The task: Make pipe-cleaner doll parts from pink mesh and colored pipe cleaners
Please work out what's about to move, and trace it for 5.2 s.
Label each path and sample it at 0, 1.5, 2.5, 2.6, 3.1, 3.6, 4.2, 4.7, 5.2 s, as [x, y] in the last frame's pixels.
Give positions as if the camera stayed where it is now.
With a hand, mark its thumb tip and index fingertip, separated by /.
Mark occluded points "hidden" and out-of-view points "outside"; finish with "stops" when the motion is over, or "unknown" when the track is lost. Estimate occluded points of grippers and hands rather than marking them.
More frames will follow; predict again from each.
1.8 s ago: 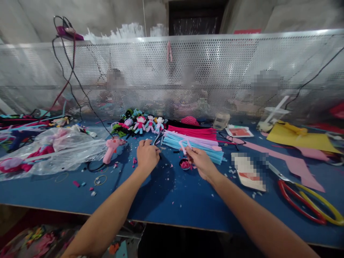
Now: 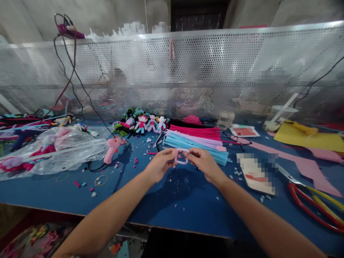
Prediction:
lilac pipe-cleaner loop: [181, 157] [180, 153] [180, 151] [182, 153] [184, 156] [180, 153] [180, 154] [180, 158] [183, 166]
left hand: [178, 151]/[180, 153] [176, 148]/[181, 145] [180, 159]/[178, 142] [179, 156]/[180, 144] [179, 154]/[181, 156] [176, 150]/[178, 152] [177, 153]/[176, 154] [178, 157]/[178, 156] [179, 164]/[181, 163]
right hand: [184, 152]/[184, 157] [190, 152]/[182, 152] [185, 152]/[184, 154] [184, 153]/[183, 156] [181, 157]/[179, 159] [184, 153]/[184, 157] [186, 154]/[184, 155] [189, 158]/[186, 162] [195, 161]/[194, 164]

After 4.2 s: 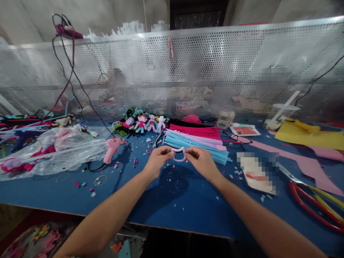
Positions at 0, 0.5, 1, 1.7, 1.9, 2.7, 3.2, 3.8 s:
lilac pipe-cleaner loop: [178, 154] [180, 157] [182, 165] stops
long lilac pipe cleaner: hidden hidden hidden hidden hidden hidden [190, 129] [172, 148]
left hand: [176, 153]/[175, 154] [177, 156]/[178, 155] [179, 164]/[181, 162] [174, 157]/[177, 156] [185, 176]/[183, 151] [178, 157]/[177, 155] [155, 140]/[159, 145] [175, 160]/[187, 151]
right hand: [185, 153]/[183, 154] [188, 158]/[186, 162] [195, 161]/[193, 164] [203, 158]/[197, 159] [203, 158]/[198, 157] [208, 147]/[206, 144] [212, 138]/[210, 137] [183, 157]/[184, 150]

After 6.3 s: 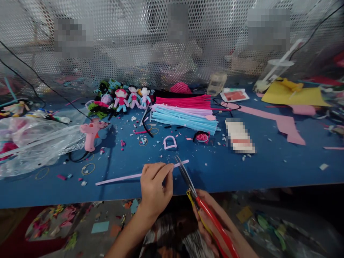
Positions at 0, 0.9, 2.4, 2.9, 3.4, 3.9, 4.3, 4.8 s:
long lilac pipe cleaner: [142, 174] [142, 174] [142, 173] [144, 174] [133, 177] [139, 163] stops
red and yellow scissors: [199, 201] [198, 201] [196, 200] [196, 200] [199, 201] [224, 174] [220, 164] [214, 155]
left hand: [170, 172]/[175, 166] [170, 171]/[175, 168] [170, 171]/[175, 168] [170, 172]/[177, 169] [166, 169]/[173, 165] [179, 146]/[180, 150] [184, 133]/[187, 135] [174, 131]/[174, 132]
right hand: [209, 213]/[191, 191] [197, 206]/[190, 191] [196, 206]/[188, 190] [192, 205]/[187, 193] [198, 207]/[193, 191] [227, 179]/[213, 163] [219, 167]/[208, 154] [194, 148]/[187, 140]

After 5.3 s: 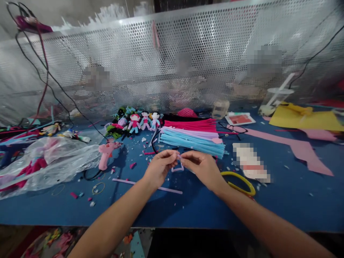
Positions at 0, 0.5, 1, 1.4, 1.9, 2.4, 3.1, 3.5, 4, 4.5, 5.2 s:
left hand: [178, 154]/[178, 154] [180, 162]/[176, 163] [181, 158]/[178, 161] [184, 160]/[181, 164] [175, 152]/[177, 154] [177, 157]/[179, 159] [178, 158]/[183, 157] [183, 161]/[185, 157] [183, 158]/[183, 156] [182, 159]/[182, 156] [176, 162]/[180, 154]
right hand: [182, 160]/[180, 159] [187, 163]/[179, 167] [188, 161]/[181, 162] [189, 163]/[181, 165] [190, 157]/[184, 160] [185, 161]/[182, 164] [186, 163]/[182, 165] [187, 162]/[182, 165] [184, 165]/[184, 158] [183, 161]/[182, 159] [183, 161]/[184, 162]

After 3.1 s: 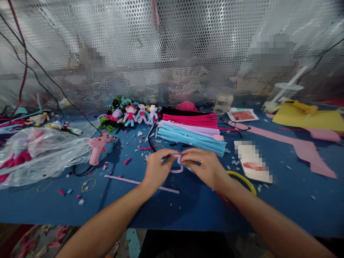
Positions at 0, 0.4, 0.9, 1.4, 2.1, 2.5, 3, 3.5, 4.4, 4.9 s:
lilac pipe-cleaner loop: [177, 163] [178, 163] [177, 162] [178, 163] [179, 163] [179, 160] [180, 159] [179, 159] [188, 144] [188, 145]
left hand: [176, 155]/[181, 155] [182, 160]/[183, 155] [182, 157]/[181, 154] [180, 157]/[180, 154] [174, 161]/[179, 151] [171, 158]/[174, 149] [175, 156]/[178, 156] [178, 156]/[179, 156] [166, 157]/[170, 159] [104, 154]/[95, 153]
right hand: [184, 162]/[180, 164] [186, 160]/[180, 164] [182, 163]/[182, 156] [181, 160]/[180, 158] [181, 160]/[182, 160] [182, 158]/[182, 159] [182, 157]/[182, 157] [181, 158]/[182, 158] [192, 146]/[194, 144] [191, 149]/[192, 147]

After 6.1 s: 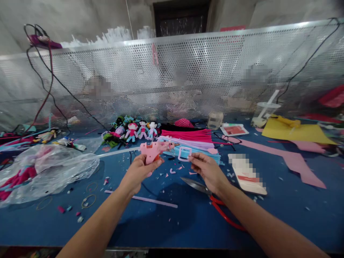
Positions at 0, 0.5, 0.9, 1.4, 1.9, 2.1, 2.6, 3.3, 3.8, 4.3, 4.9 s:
pink hot glue gun: [154, 151] [159, 161] [161, 163] [162, 165] [162, 164] [162, 165] [162, 165] [163, 167] stops
left hand: [162, 160]/[160, 159] [163, 168]/[165, 161] [164, 168]/[166, 163] [164, 170]/[167, 160] [164, 170]/[165, 162] [163, 172]/[163, 163] [164, 171]/[164, 164] [163, 172]/[164, 165] stops

